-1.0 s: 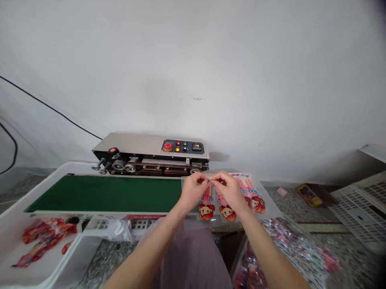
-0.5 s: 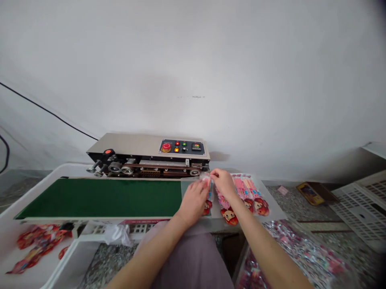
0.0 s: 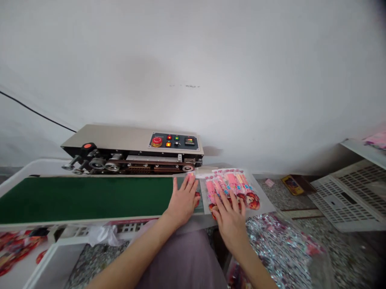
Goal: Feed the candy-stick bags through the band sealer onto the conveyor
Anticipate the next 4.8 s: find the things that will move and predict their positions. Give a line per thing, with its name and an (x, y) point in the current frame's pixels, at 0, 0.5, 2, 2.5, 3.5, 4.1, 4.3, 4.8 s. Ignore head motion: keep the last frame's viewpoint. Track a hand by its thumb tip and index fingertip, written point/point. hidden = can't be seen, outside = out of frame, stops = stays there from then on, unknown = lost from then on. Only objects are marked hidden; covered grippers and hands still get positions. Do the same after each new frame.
candy-stick bag with cartoon girl: (192, 193) (141, 191) hidden hidden hidden hidden hidden hidden
candy-stick bag with cartoon girl: (212, 197) (204, 193) (42, 193) hidden hidden hidden hidden hidden
candy-stick bag with cartoon girl: hidden hidden (201, 191) (170, 185) (34, 195) hidden hidden hidden
candy-stick bag with cartoon girl: hidden hidden hidden (209, 192) (204, 199) (204, 195) (204, 202) (202, 192)
left hand: (197, 195)/(198, 182) (208, 201)/(210, 187) (204, 200)/(205, 186) (183, 192)/(185, 182) (200, 185)/(203, 187) (200, 183)/(201, 192) (200, 182)/(200, 191) (208, 204)/(211, 190)
right hand: (215, 208)/(214, 196) (218, 197)/(215, 184) (225, 195)/(222, 184) (213, 181)/(210, 175) (210, 174)/(209, 177) (212, 179)/(214, 179) (213, 175)/(215, 176) (216, 171)/(211, 170)

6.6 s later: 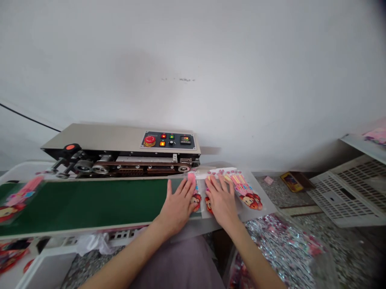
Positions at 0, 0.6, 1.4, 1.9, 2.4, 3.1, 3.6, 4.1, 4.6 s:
candy-stick bag with cartoon girl: (194, 193) (128, 195) (128, 195) hidden hidden hidden hidden hidden hidden
candy-stick bag with cartoon girl: hidden (208, 196) (149, 194) (149, 194) (149, 194) hidden hidden hidden hidden
candy-stick bag with cartoon girl: hidden hidden (208, 196) (190, 192) (139, 195) (139, 195) hidden hidden hidden
candy-stick bag with cartoon girl: hidden hidden hidden (204, 189) (206, 194) (165, 187) (98, 197) (98, 197) hidden
candy-stick bag with cartoon girl: hidden hidden hidden hidden hidden (204, 194) (191, 190) (140, 196) (140, 196)
candy-stick bag with cartoon girl: hidden hidden hidden hidden hidden hidden (209, 189) (207, 194) (190, 193)
candy-stick bag with cartoon girl: hidden hidden hidden hidden hidden hidden (231, 190) (223, 187) (214, 188)
left hand: (195, 200)/(198, 185) (214, 201)/(214, 186) (208, 199)/(210, 186) (196, 198)/(198, 183) (212, 205)/(212, 188) (190, 198)/(188, 184) (197, 201)/(199, 186) (212, 206)/(213, 189) (197, 207)/(198, 189)
right hand: (208, 191)/(204, 180) (228, 192)/(230, 180) (238, 190)/(239, 181) (203, 189)/(207, 177) (216, 191)/(219, 180) (223, 190)/(220, 178) (198, 195)/(202, 181) (224, 195)/(223, 183) (213, 199)/(211, 185)

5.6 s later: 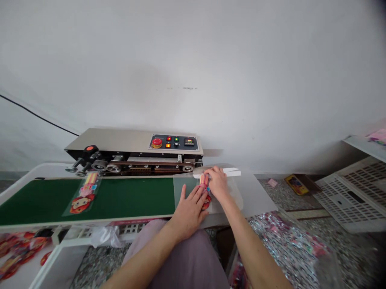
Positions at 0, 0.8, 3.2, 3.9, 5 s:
candy-stick bag with cartoon girl: (205, 193) (206, 192) (24, 208) hidden hidden
left hand: (209, 211)/(209, 192) (206, 203)/(209, 189) (155, 264)/(157, 242) outside/(264, 275) outside/(265, 282)

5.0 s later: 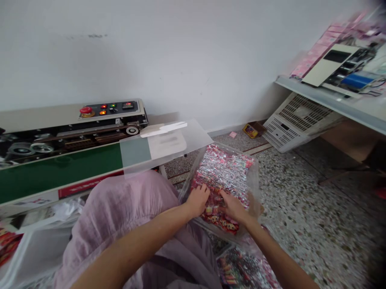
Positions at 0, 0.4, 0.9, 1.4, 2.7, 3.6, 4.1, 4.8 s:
bunch of candy-stick bags: (217, 210) (216, 211) (213, 205) (210, 200) (215, 156) (175, 142) (175, 142) (167, 141)
left hand: (204, 206)/(209, 193) (205, 203)/(207, 191) (206, 210)/(206, 194) (206, 205)/(207, 195) (204, 155)/(207, 147) (162, 133)/(169, 128) (162, 129)/(163, 126) (150, 140)/(149, 138)

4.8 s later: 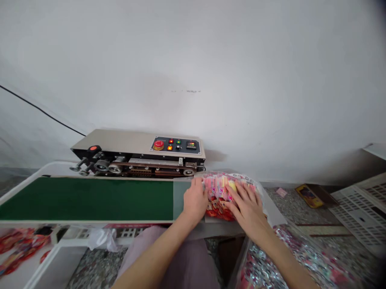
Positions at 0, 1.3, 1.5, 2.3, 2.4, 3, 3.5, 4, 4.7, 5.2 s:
bunch of candy-stick bags: (226, 197) (230, 197) (231, 198) (232, 197) (231, 197) (235, 196) (236, 196) (233, 197) (231, 197) (227, 196)
candy-stick bag with cartoon girl: hidden (198, 195) (198, 195) (186, 196) (175, 191) (104, 191) (104, 191) hidden hidden hidden
candy-stick bag with cartoon girl: hidden hidden hidden (200, 196) (200, 196) (181, 194) (122, 192) (122, 192) hidden hidden
candy-stick bag with cartoon girl: hidden hidden hidden hidden hidden hidden (208, 193) (202, 191) (202, 196) (197, 195)
left hand: (206, 188)/(204, 184) (205, 201)/(207, 186) (207, 202)/(208, 186) (191, 201)/(190, 184) (190, 198)/(188, 183) (187, 200)/(188, 188) (210, 197)/(208, 186) (210, 199)/(211, 189) (210, 211)/(209, 191) (209, 208)/(205, 190)
right hand: (226, 201)/(225, 187) (212, 198)/(209, 186) (211, 199)/(209, 188) (210, 198)/(208, 189) (209, 198)/(208, 189) (202, 198)/(202, 189) (216, 190)/(213, 178) (223, 198)/(223, 187) (205, 180)/(199, 179) (221, 186)/(216, 180)

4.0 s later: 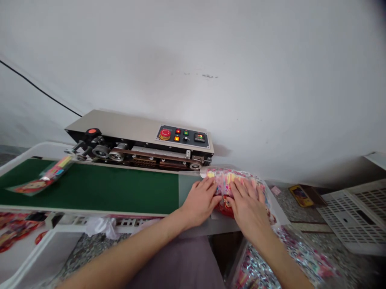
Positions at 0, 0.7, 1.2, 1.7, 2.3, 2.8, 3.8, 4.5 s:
candy-stick bag with cartoon girl: (212, 187) (209, 192) (205, 191) (195, 188) (121, 183) (121, 183) hidden hidden
candy-stick bag with cartoon girl: hidden hidden hidden hidden hidden (207, 192) (203, 191) (161, 186)
left hand: (218, 195)/(218, 185) (216, 207)/(215, 187) (216, 204)/(212, 185) (204, 200)/(202, 183) (202, 200)/(206, 188) (205, 199)/(210, 184) (211, 207)/(210, 183) (210, 195)/(211, 180)
right hand: (231, 196)/(231, 184) (212, 175)/(204, 174) (230, 183)/(224, 176) (210, 194)/(212, 180) (218, 195)/(217, 186) (220, 193)/(217, 188) (217, 198)/(215, 188) (219, 196)/(214, 182)

